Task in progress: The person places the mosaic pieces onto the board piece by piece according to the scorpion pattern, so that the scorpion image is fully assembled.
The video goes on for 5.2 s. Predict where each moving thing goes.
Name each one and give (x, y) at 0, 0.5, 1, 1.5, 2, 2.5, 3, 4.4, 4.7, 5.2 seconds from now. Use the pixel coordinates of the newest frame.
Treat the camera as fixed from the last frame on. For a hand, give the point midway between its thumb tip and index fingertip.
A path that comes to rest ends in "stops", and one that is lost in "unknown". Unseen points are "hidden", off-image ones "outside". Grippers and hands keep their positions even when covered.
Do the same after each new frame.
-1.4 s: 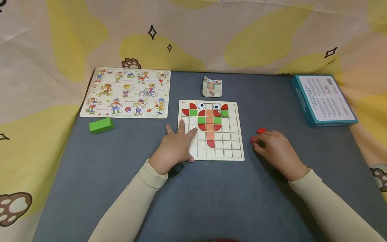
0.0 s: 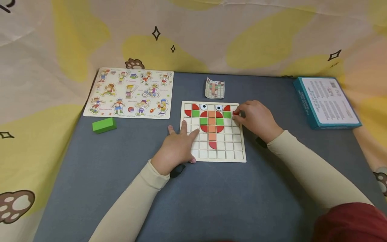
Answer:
red triangle mosaic piece: hidden hidden hidden (266, 134) (266, 135) (223, 141) (220, 145) stops
red triangle mosaic piece: (262, 133) (262, 133) (262, 133) (262, 133) (262, 133) (262, 133) (262, 133) (261, 134) (243, 143) (218, 155)
right hand: (233, 118) (232, 118) (253, 113) (265, 136) (264, 136) (222, 146) (218, 149) (260, 137) (242, 147) (217, 160)

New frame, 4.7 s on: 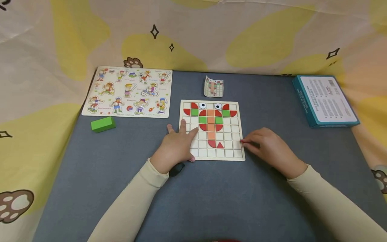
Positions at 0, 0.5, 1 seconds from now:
red triangle mosaic piece: (242, 142) (217, 153) (219, 152)
right hand: (241, 146) (216, 159) (219, 156)

